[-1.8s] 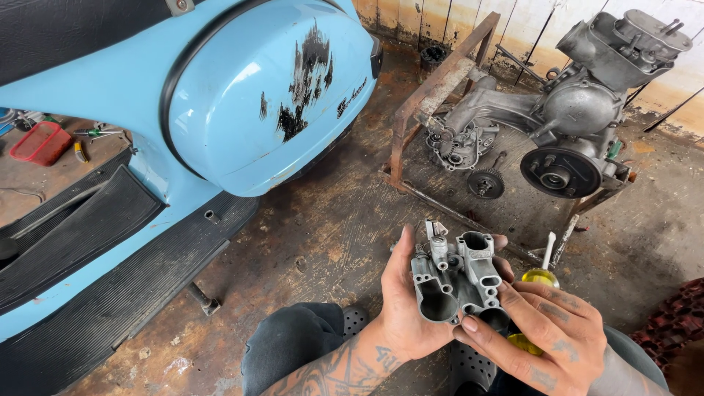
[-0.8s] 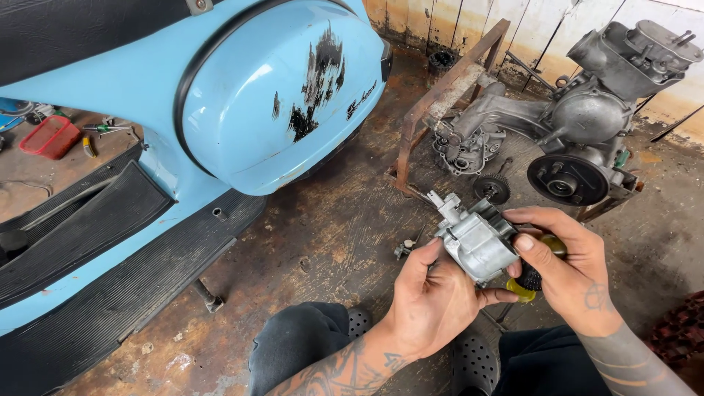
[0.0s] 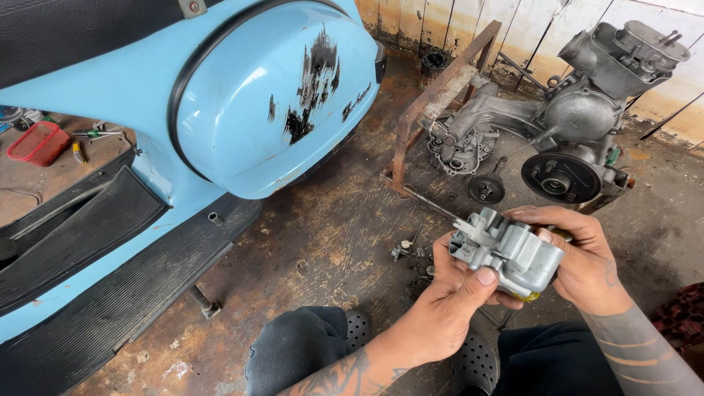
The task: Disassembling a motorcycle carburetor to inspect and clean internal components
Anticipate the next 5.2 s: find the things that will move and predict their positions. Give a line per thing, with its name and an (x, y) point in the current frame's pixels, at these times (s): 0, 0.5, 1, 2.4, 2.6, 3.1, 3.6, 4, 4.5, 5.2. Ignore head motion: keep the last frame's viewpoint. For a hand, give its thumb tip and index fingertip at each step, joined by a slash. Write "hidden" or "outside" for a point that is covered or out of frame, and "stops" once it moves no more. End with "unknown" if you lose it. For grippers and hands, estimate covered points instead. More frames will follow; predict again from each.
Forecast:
grey metal carburetor body: (506, 251) (506, 249) (501, 250) (489, 256) (490, 257) (485, 257) (486, 259) (488, 259) (466, 255) (335, 214)
yellow and black screwdriver: (530, 293) (528, 292) (523, 292) (538, 271) (539, 270) (536, 270) (541, 265) (544, 265) (525, 282) (604, 218)
left hand: (486, 273)/(484, 231) (484, 270)/(466, 215) (484, 273)/(459, 220) (467, 276)/(459, 225) (466, 277)/(462, 225) (462, 282)/(464, 232) (458, 285)/(461, 226) (456, 290)/(462, 223) (430, 253)/(469, 236) (314, 192)/(353, 194)
right hand: (539, 235)/(520, 219) (536, 231)/(518, 215) (530, 232)/(512, 216) (518, 250)/(509, 227) (520, 252)/(511, 228) (516, 256)/(509, 230) (518, 258)/(509, 232) (522, 257)/(513, 230) (502, 253)/(489, 231) (612, 216)/(605, 168)

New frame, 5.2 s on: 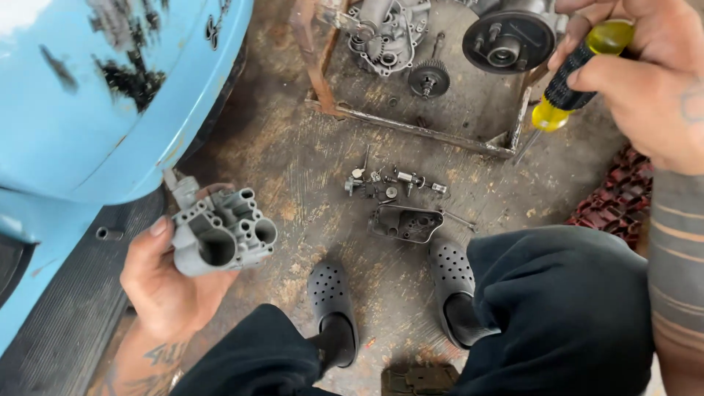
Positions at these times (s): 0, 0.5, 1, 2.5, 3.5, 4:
grey metal carburetor body: (218, 229) (298, 213) (305, 202) (346, 225) (351, 225) (328, 219)
yellow and black screwdriver: (567, 88) (435, 136) (430, 162) (412, 156) stops
left hand: (163, 221)/(234, 185) (281, 210)/(301, 199) (287, 196)/(317, 190) (351, 232)/(338, 219) (357, 232)/(346, 215) (317, 218)/(317, 211)
right hand: (576, 82)/(559, 12) (438, 138)/(438, 121) (450, 179)/(447, 162) (419, 191)/(415, 174) (422, 193)/(419, 179) (423, 195)/(419, 183)

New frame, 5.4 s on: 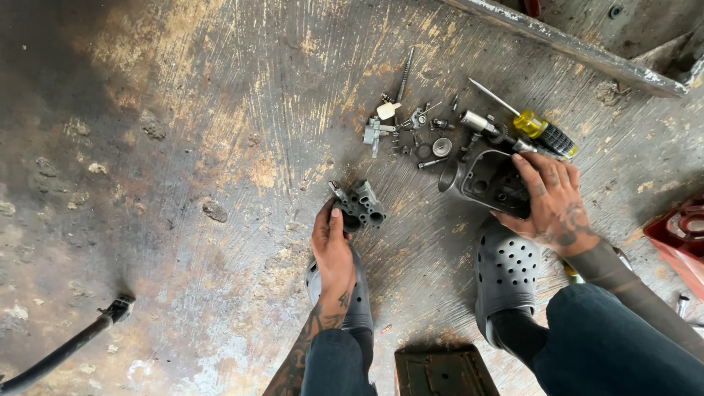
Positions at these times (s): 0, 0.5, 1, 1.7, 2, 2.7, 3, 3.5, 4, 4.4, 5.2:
grey metal carburetor body: (359, 206) (372, 196) stops
open metal carburetor air box: (500, 185) (499, 185) (499, 187) (498, 184) (499, 185) (497, 186) (499, 186) (497, 186) (503, 188) (511, 185) (521, 189)
small grey float chamber cover: (376, 132) (376, 132) (376, 132) (376, 132) (376, 132) (376, 132) (376, 132) (376, 132) (376, 132) (371, 139) (335, 140)
left hand: (337, 214)/(338, 199) (352, 200)/(351, 185) (350, 200)/(351, 186) (337, 235)/(312, 214) (357, 252)/(339, 240) (360, 259)/(344, 245) (361, 261)/(339, 245) (359, 256)/(344, 241) (376, 153)/(354, 121) (372, 145)/(357, 131) (331, 151)/(323, 135)
right hand: (496, 214)/(516, 155) (497, 214)/(515, 157) (495, 214)/(513, 157) (496, 208)/(517, 155) (496, 209)/(518, 157) (497, 209)/(516, 157) (498, 210)/(517, 157) (493, 212)/(513, 157) (487, 211)/(510, 157) (486, 216)/(511, 159) (496, 179)/(500, 155)

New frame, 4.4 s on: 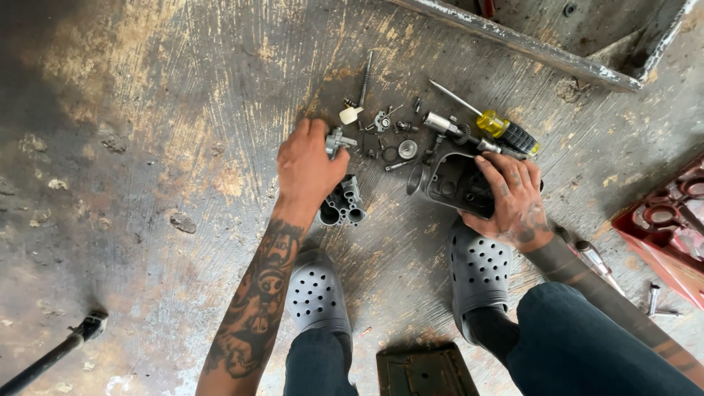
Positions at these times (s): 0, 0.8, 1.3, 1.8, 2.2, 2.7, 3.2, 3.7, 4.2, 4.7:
small grey float chamber cover: (337, 142) (296, 147) (295, 151) (294, 154) (296, 155) (294, 152) (298, 151) hidden hidden hidden
white plastic carburetor float: (349, 116) (349, 116) (349, 116) (349, 116) (349, 116) (349, 116) (349, 116) (349, 116) (337, 111) (295, 116)
thin metal pin: hidden hidden hidden hidden hidden hidden hidden (441, 133) (426, 94) (411, 57)
left hand: (340, 148)/(324, 134) (296, 157)/(286, 141) (296, 161)/(286, 149) (295, 163)/(289, 154) (297, 162)/(290, 155) (298, 158)/(286, 148) (300, 159)/(286, 144) (340, 128)/(331, 103) (340, 126)/(333, 106) (305, 127)/(297, 119)
right hand: (457, 212)/(476, 154) (462, 176)/(464, 152) (401, 154)/(404, 145) (405, 147)/(407, 139) (398, 151)/(407, 136) (396, 152)/(403, 133) (399, 158)/(406, 138) (443, 129)/(440, 127) (474, 102)/(472, 95) (412, 61)/(416, 52)

